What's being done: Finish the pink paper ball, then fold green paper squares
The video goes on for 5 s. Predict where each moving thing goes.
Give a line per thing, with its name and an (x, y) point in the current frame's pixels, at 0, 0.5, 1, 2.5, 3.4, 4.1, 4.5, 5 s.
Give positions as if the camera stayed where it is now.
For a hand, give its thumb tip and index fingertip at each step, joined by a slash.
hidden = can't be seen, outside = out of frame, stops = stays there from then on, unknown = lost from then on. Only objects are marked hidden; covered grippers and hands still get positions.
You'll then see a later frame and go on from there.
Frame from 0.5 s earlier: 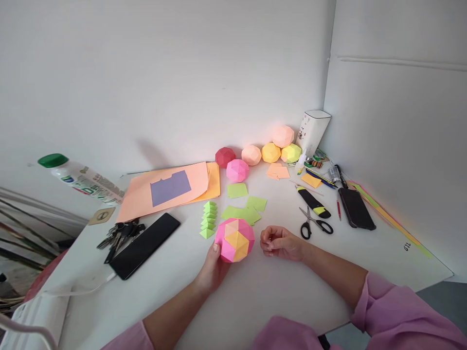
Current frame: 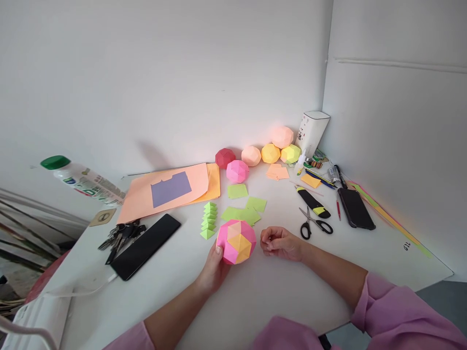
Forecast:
pink and yellow paper ball: (236, 241) (241, 250) (242, 250) (241, 249) (237, 244) stops
left hand: (220, 244)/(238, 229) (229, 256)/(240, 234) (229, 256)/(240, 234) (228, 253)/(241, 232) (222, 245)/(240, 230) stops
right hand: (269, 250)/(267, 242) (268, 247)/(267, 239) (266, 245)/(265, 239) (266, 242)/(264, 234) (267, 240)/(265, 233) stops

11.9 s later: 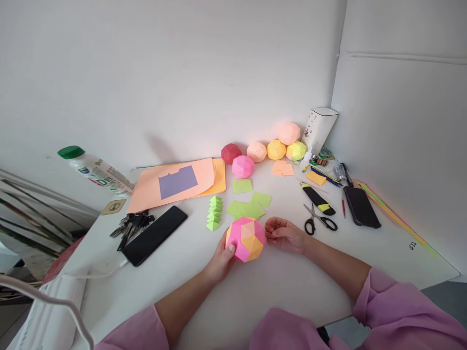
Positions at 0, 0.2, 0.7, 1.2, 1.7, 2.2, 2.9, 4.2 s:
pink and yellow paper ball: (246, 240) (250, 245) (260, 268) (262, 267) (263, 270) (260, 261) (260, 249) (262, 256)
left hand: (234, 242)/(245, 225) (245, 259)/(243, 226) (265, 299)/(249, 254) (265, 296)/(252, 256) (265, 300)/(254, 258) (261, 282)/(257, 260) (255, 272)/(243, 226) (263, 281)/(262, 243)
right hand: (273, 236)/(269, 225) (272, 234)/(269, 225) (272, 236)/(269, 226) (272, 232)/(270, 225) (274, 234)/(272, 226) (274, 228)/(265, 231) (279, 258)/(262, 225) (272, 258)/(258, 231)

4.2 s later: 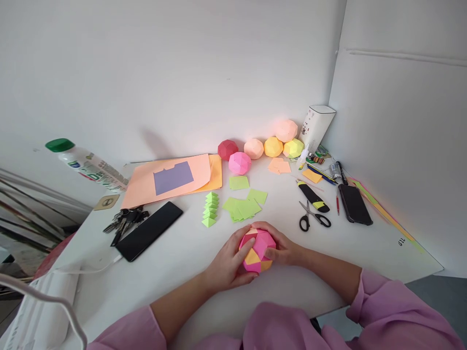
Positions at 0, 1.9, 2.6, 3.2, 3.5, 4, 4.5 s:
pink and yellow paper ball: (257, 251) (249, 242) (246, 242) (255, 263) (255, 263) (255, 265) (256, 260)
left hand: (257, 275)/(257, 239) (230, 238)/(248, 228) (226, 224)/(256, 234) (235, 238)/(261, 249) stops
right hand: (266, 253)/(253, 227) (268, 234)/(251, 229) (264, 253)/(258, 222) (258, 312)/(252, 245) (259, 312)/(253, 243) (257, 315)/(251, 253) (258, 297)/(254, 238)

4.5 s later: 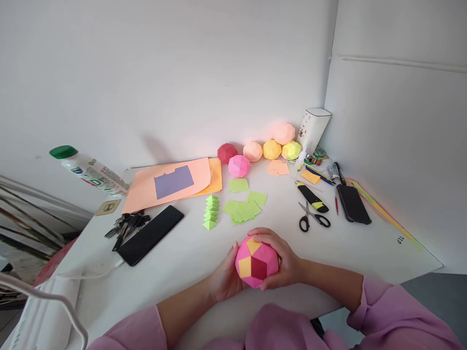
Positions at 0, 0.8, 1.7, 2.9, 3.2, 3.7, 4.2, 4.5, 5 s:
pink and yellow paper ball: (257, 261) (253, 258) (254, 246) (239, 137) stops
solid pink paper ball: (239, 166) (239, 166) (239, 166) (239, 166) (239, 166) (239, 166) (240, 165) (261, 138) (262, 132)
left hand: (235, 239)/(263, 251) (236, 236)/(262, 249) (238, 232)/(263, 236) (237, 226)/(256, 235) stops
right hand: (260, 297)/(255, 239) (259, 295)/(251, 231) (263, 273)/(256, 224) (241, 147)/(240, 125) (243, 149)/(241, 125) (247, 141)/(250, 132) (243, 172)/(244, 155) (260, 147)/(270, 129) (267, 141)/(269, 125)

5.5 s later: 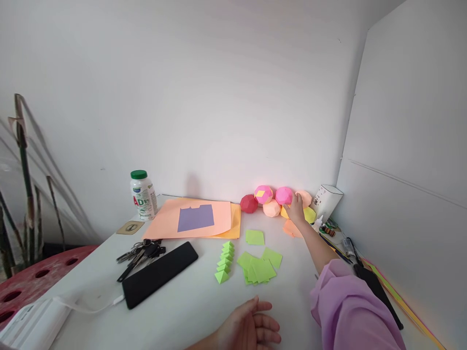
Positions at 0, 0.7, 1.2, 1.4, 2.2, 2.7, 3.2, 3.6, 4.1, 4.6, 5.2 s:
green paper square: hidden hidden hidden hidden (261, 270) (260, 271) (252, 299) (253, 292) (252, 297) stops
left hand: (257, 293)/(271, 308) (259, 300)/(271, 310) (263, 308)/(273, 313) (269, 333)/(272, 301) (252, 312)/(244, 340) (258, 309)/(260, 310) (255, 289)/(255, 294) (259, 298)/(253, 293) (260, 301)/(255, 307) stops
right hand: (284, 204)/(290, 192) (268, 223)/(260, 206) (295, 218)/(301, 211) (271, 262)/(273, 280) (262, 282)/(261, 265) (268, 276)/(261, 277) (259, 309)/(260, 306) (256, 300)/(264, 309) (257, 296)/(257, 294) (258, 295)/(258, 298) (259, 294)/(260, 299)

